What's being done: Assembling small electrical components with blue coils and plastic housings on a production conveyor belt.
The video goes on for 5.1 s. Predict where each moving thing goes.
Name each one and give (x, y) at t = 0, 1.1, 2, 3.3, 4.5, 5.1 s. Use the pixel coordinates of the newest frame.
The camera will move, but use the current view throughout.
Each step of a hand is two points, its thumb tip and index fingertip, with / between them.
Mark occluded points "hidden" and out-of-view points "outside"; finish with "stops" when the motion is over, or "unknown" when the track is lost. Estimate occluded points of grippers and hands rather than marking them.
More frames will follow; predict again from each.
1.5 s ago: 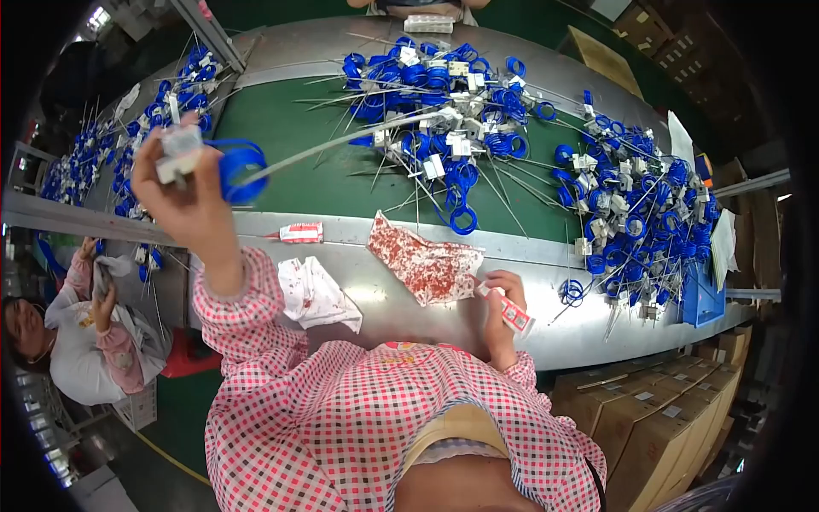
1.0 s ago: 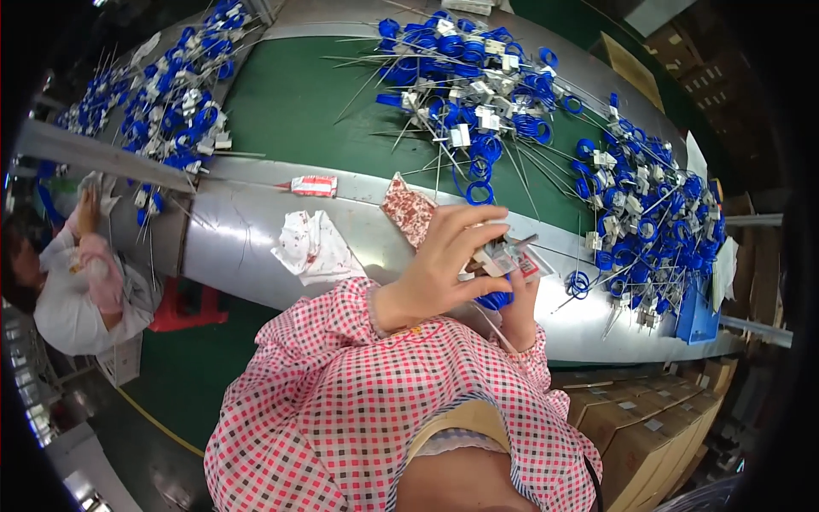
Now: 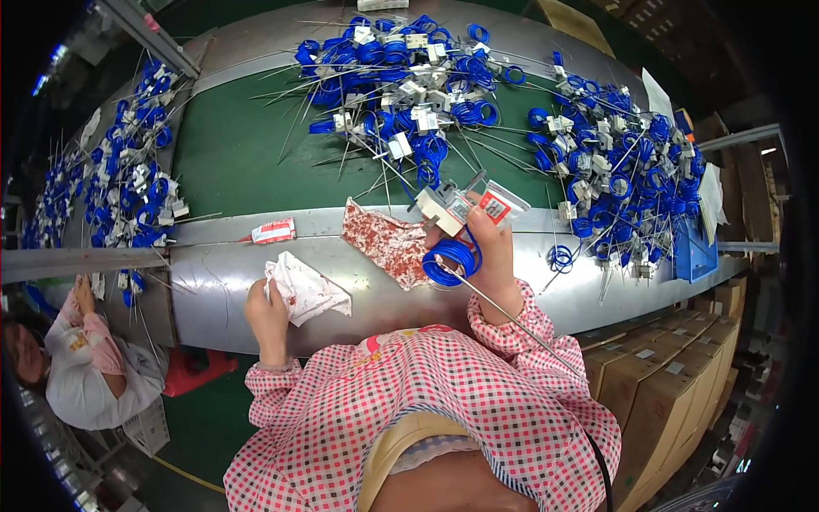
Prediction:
red and white glue tube: (496, 206) (470, 203) (438, 208) (566, 185) (581, 147) (617, 233)
white housing with blue coil: (447, 230) (432, 243) (425, 263) (380, 225) (389, 264) (431, 297)
left hand: (273, 282)/(269, 283) (380, 216)/(420, 179) (375, 247)/(415, 226) (402, 229)/(385, 154) (421, 282)/(414, 216) (465, 323)/(472, 245)
right hand: (477, 206)/(439, 206) (447, 205)/(418, 209) (431, 209)/(408, 214) (585, 169)/(570, 163) (581, 128)/(568, 115) (663, 230)/(646, 191)

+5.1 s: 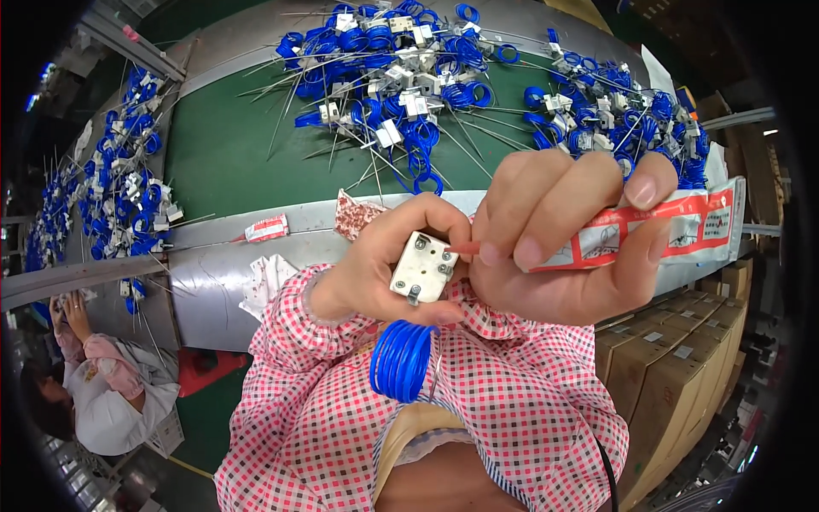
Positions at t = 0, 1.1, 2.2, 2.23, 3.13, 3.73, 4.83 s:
red and white glue tube: (621, 233) (611, 265) (602, 255) (601, 246) (533, 217) (559, 233) (686, 338)
white housing with blue coil: (416, 301) (422, 304) (411, 322) (411, 321) (395, 325) (382, 323) (629, 84)
left hand: (453, 328)/(460, 242) (460, 336)/(472, 257) (450, 348)/(456, 281) (449, 348)/(457, 281) (430, 352)/(441, 281) (416, 362)/(434, 290) (616, 64)/(608, 50)
right hand: (674, 229)/(655, 185) (649, 273)/(602, 215) (646, 279)/(588, 240) (643, 271)/(585, 233) (603, 196)/(503, 178) (645, 215)/(586, 182) (694, 340)/(698, 321)

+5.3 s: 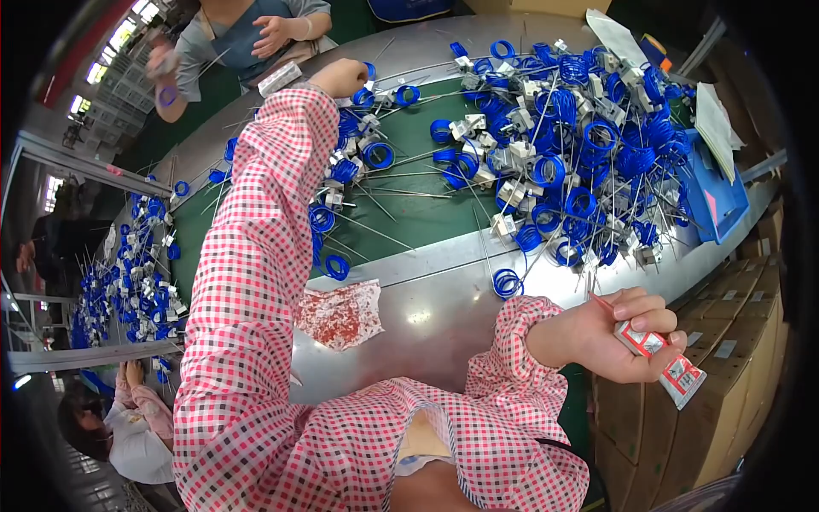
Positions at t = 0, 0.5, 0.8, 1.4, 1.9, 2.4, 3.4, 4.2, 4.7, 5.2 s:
red and white glue tube: (658, 356) (643, 331) (642, 325) (634, 317) (449, 325) (221, 459) (221, 448) (215, 425) (210, 419) (211, 407)
white housing with blue coil: hidden hidden (377, 82) (277, 134) (208, 294) (223, 358) (222, 364) (220, 367) (216, 375) (220, 366)
left hand: (361, 80)/(363, 80) (387, 107)/(386, 92) (384, 89)/(395, 70) (281, 151)/(273, 120) (182, 264)/(217, 257) (185, 311)/(241, 310) (187, 306)/(238, 324) (194, 304)/(229, 331) (191, 315)/(237, 345) (198, 304)/(244, 341)
right hand: (680, 353)/(678, 324) (664, 319)/(645, 301) (663, 309)/(639, 294) (648, 295)/(625, 287) (477, 301)/(443, 277) (254, 489)/(179, 441) (247, 473)/(179, 424) (238, 459)/(170, 410) (223, 442)/(171, 404) (220, 415)/(190, 384)

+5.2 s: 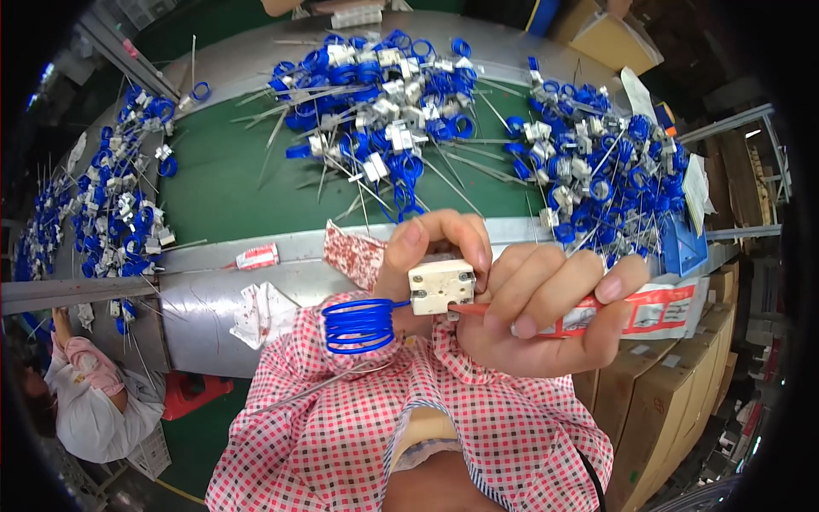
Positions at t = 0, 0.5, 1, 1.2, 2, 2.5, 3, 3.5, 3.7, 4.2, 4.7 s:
red and white glue tube: (608, 314) (643, 284) (653, 286) (656, 289) (660, 295) (657, 285) (657, 284) (654, 275) (648, 267) (644, 267) (613, 346)
white housing with blue coil: (412, 301) (408, 220) (470, 70) (514, 38) (558, 97) hidden hidden hidden hidden hidden hidden
white housing with blue coil: hidden hidden hidden hidden hidden hidden (352, 45) (243, 21) (196, 90) (138, 192) (401, 279)
left hand: (392, 209)/(470, 267) (402, 170)/(449, 195) (459, 44)/(486, 65) (509, 24)/(523, 43) (539, 87)/(531, 82) (377, 66)/(384, 54) (369, 32)/(370, 24) (235, 12)/(223, 4) (184, 80)/(171, 75) (98, 202)/(124, 166) (355, 174)/(433, 241)
right hand: (636, 310)/(615, 288) (664, 277)/(655, 256) (670, 281)/(660, 266) (670, 287)/(665, 272) (673, 291)/(663, 280) (670, 282)/(663, 268) (670, 280)/(664, 266) (669, 268)/(659, 257) (659, 255)/(645, 251) (659, 251)/(647, 241) (653, 342)/(653, 307)

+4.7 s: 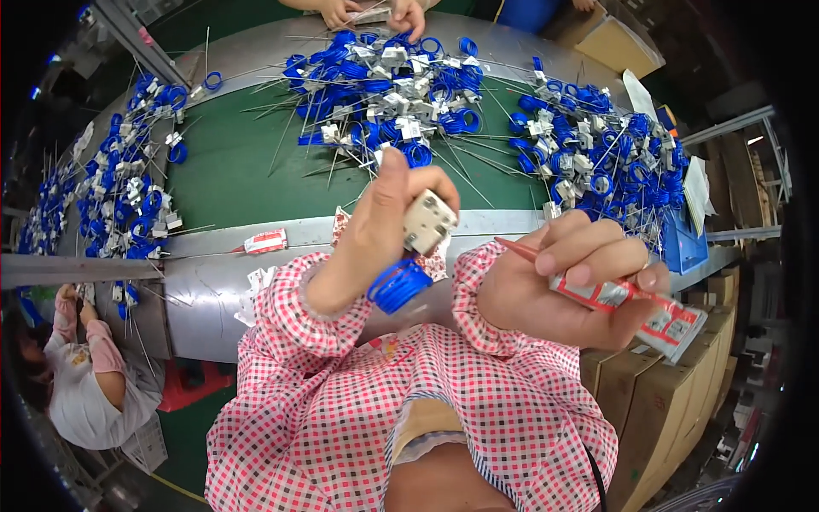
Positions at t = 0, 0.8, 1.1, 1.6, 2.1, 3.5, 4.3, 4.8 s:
red and white glue tube: (624, 305) (609, 292) (611, 288) (600, 307) (608, 276) (594, 257) (624, 241) (667, 268)
white housing with blue coil: (418, 246) (455, 262) (456, 264) (457, 263) (456, 263) (450, 267) (450, 242) (529, 48)
left hand: (380, 142)/(448, 214) (457, 156)/(484, 247) (462, 161)/(484, 250) (466, 159)/(486, 247) (468, 157)/(491, 248) (463, 170)/(486, 253) (457, 159)/(483, 233) (525, 7)/(538, 32)
right hand: (661, 301)/(659, 262) (639, 291)/(627, 260) (639, 286)/(623, 257) (625, 309)/(610, 265) (631, 278)/(610, 245) (623, 246)/(601, 231) (662, 249)/(641, 207) (683, 275)/(674, 251)

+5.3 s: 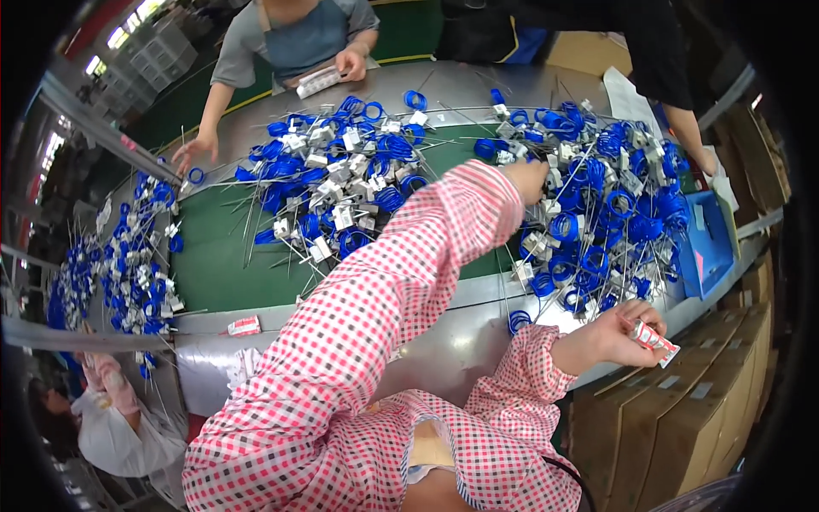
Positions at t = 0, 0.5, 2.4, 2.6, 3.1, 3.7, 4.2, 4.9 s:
red and white glue tube: (653, 340) (591, 194) (391, 331) (395, 329) (413, 336) (403, 337) (402, 336) (439, 330)
red-stained cloth: (296, 327) (296, 327) (340, 352) (348, 348) (368, 354) (352, 344) (350, 346) (348, 371)
left hand: (538, 187)/(540, 169) (442, 290)/(469, 274) (323, 337)/(327, 326) (337, 344)/(340, 331) (357, 349)/(359, 344) (349, 344)/(352, 327) (347, 347)/(351, 328) (320, 260)/(315, 239)
right hand: (669, 347)/(656, 322) (588, 171)/(579, 154) (375, 331)/(377, 324) (381, 327)/(379, 322) (404, 332)/(397, 330) (389, 333)/(386, 330) (388, 332)/(386, 329) (431, 321)/(426, 317)

